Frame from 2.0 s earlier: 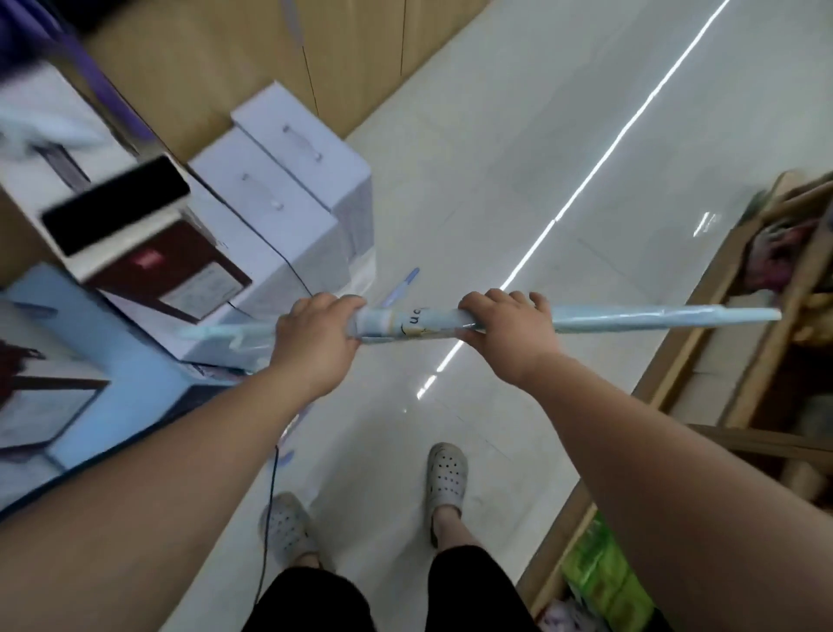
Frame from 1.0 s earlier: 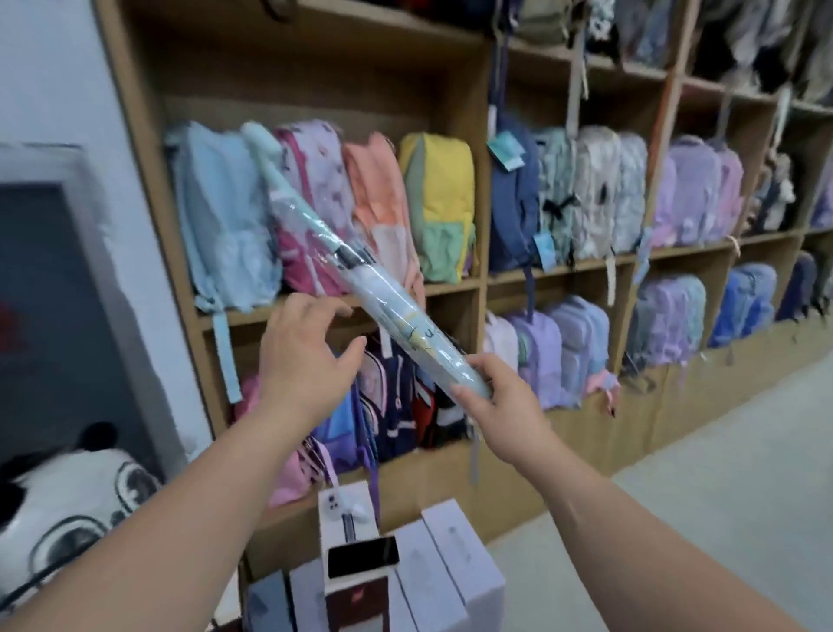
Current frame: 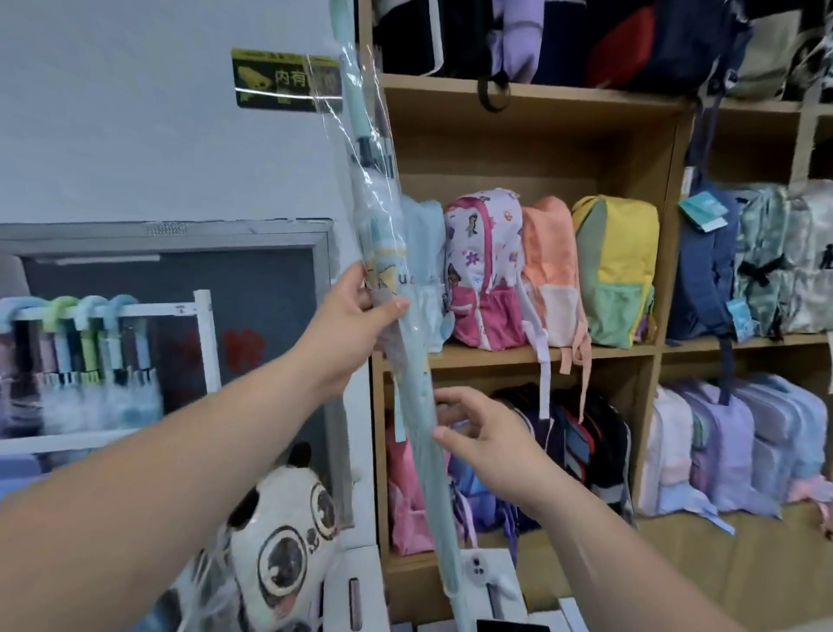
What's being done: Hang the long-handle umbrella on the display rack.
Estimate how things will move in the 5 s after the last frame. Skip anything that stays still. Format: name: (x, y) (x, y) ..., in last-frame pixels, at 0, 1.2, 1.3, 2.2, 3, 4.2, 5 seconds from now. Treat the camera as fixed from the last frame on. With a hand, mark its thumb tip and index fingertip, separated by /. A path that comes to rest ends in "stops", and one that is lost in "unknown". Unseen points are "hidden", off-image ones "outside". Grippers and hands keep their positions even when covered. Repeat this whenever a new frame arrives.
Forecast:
mint green long-handle umbrella: (394, 293) (215, 204) (200, 196) (73, 118) (29, 49) (91, 102) (106, 142)
left hand: (403, 302)/(400, 271) (233, 363)/(211, 303) (216, 353)/(193, 294) (134, 259)/(108, 203) (107, 205)/(72, 143) (143, 257)/(118, 203) (146, 247)/(118, 196)
right hand: (434, 424)/(429, 391) (229, 327)/(226, 308) (211, 319)/(209, 300) (148, 300)/(149, 252) (117, 220)/(105, 168) (145, 277)/(144, 219) (142, 263)/(154, 225)

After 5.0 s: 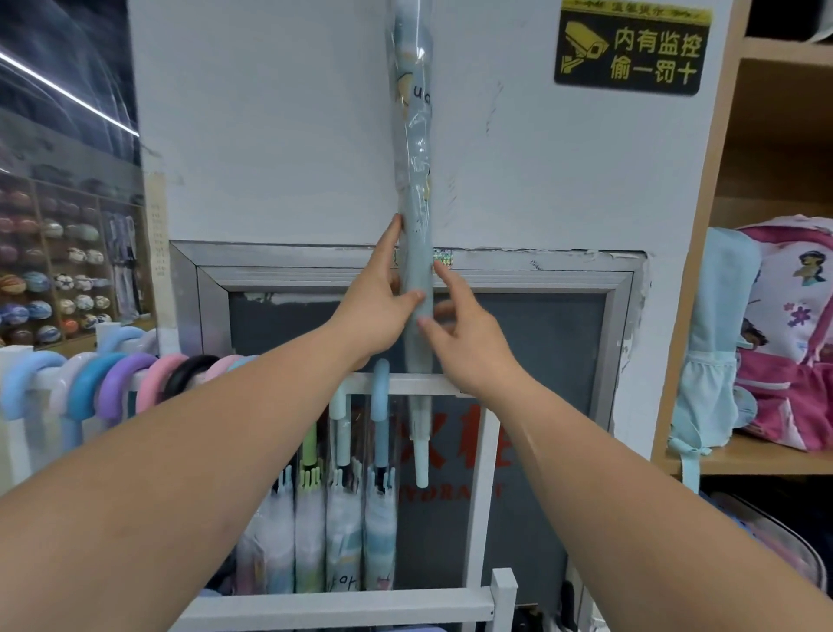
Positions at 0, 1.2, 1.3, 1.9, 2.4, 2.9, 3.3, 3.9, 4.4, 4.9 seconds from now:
mint green long-handle umbrella: (414, 124) (419, 250) (420, 258) (420, 318) (423, 342) (413, 419) (413, 432) (413, 453) (411, 511) (395, 548)
left hand: (423, 289)/(400, 211) (419, 283)/(400, 210) (419, 288)/(405, 214) (412, 280)/(391, 223) (423, 282)/(412, 222) (414, 312)/(413, 275) (413, 328)/(420, 294) (415, 355)/(420, 319) (403, 403)/(390, 356) (368, 422)/(370, 352)
right hand: (421, 314)/(439, 256) (421, 309)/(439, 246) (422, 289)/(441, 230) (418, 312)/(445, 233) (425, 276)/(444, 225) (420, 327)/(418, 303) (442, 248)/(435, 231) (434, 240)/(431, 205) (409, 320)/(410, 282) (379, 415)/(380, 365)

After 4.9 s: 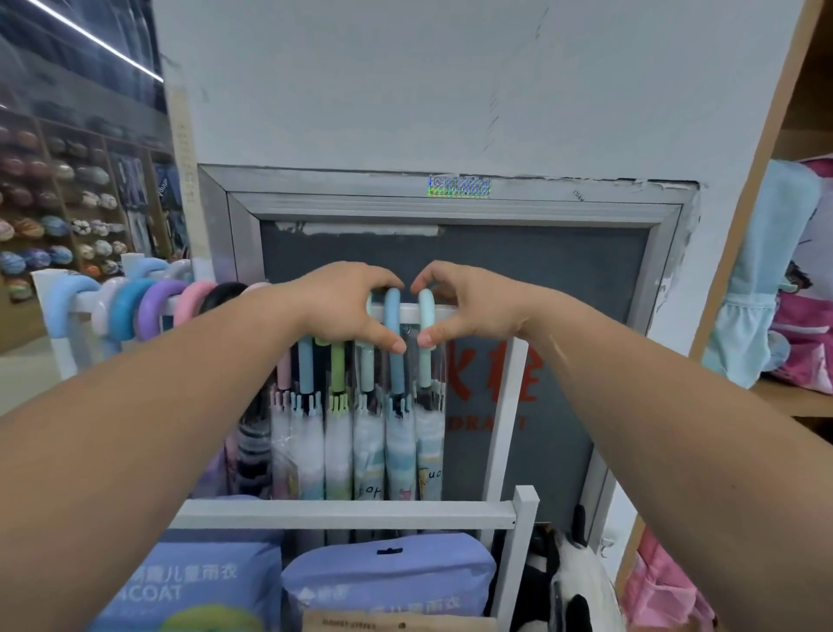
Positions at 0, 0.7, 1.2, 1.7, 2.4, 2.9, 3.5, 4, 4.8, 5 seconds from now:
mint green long-handle umbrella: (429, 466) (449, 454) stops
left hand: (406, 350)/(403, 285) (446, 383)/(426, 276) (593, 590)/(564, 493) outside outside outside outside outside outside outside
right hand: (416, 343)/(415, 296) (505, 334)/(504, 297) (729, 575)/(724, 512) outside outside outside outside outside outside outside

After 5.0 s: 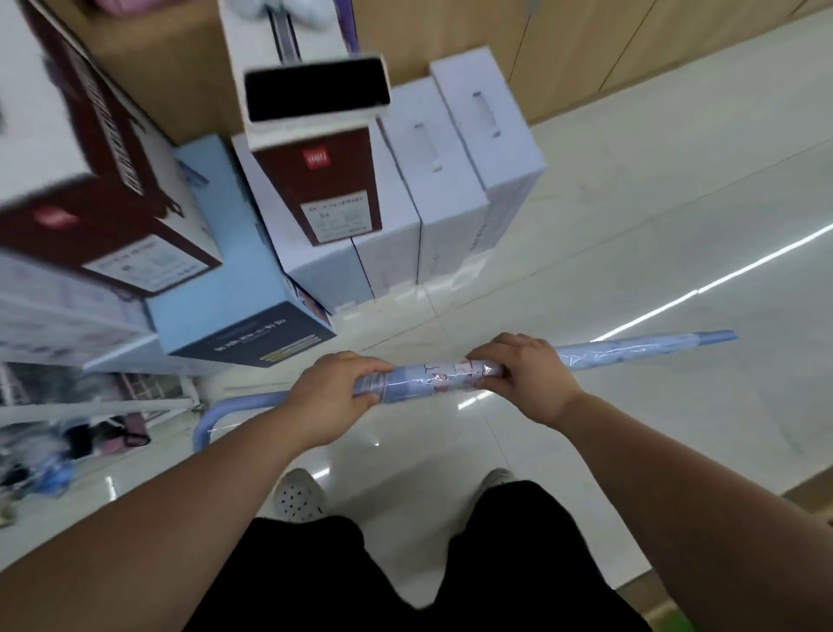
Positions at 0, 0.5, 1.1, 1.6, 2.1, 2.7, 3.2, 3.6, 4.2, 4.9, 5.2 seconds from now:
periwinkle blue long-handle umbrella: (453, 375) (472, 303) outside hidden hidden hidden hidden hidden hidden hidden hidden
left hand: (376, 394)/(391, 363) (244, 369)/(209, 307) unknown
right hand: (475, 381)/(471, 363) (608, 368)/(599, 332) unknown

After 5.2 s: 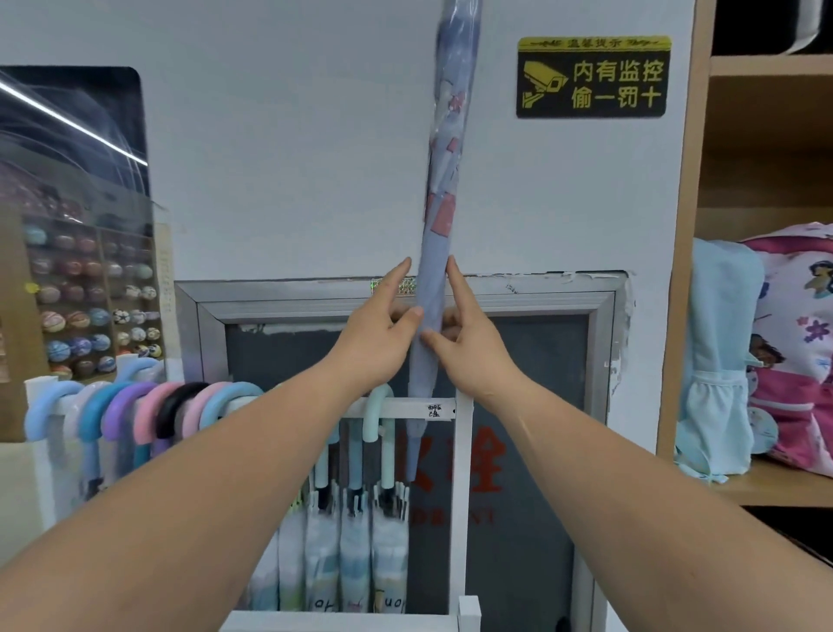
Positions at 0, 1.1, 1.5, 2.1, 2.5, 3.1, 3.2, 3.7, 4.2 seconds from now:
periwinkle blue long-handle umbrella: (446, 150) (433, 302) (432, 361) (426, 453) (431, 480) (426, 509) (423, 512) (425, 578) (421, 588)
left hand: (420, 304)/(410, 254) (437, 348)/(421, 286) (426, 298)/(413, 244) (424, 354)/(415, 312) (426, 356)/(421, 325) (433, 387)/(430, 356) (433, 391)/(424, 356) (388, 454)/(384, 380) (387, 442)/(390, 370)
right hand: (423, 327)/(451, 256) (425, 287)/(434, 255) (425, 358)/(428, 320) (422, 345)/(425, 325) (418, 374)/(418, 366) (427, 272)/(423, 254) (425, 286)/(423, 265) (406, 396)/(411, 372) (451, 401)/(449, 365)

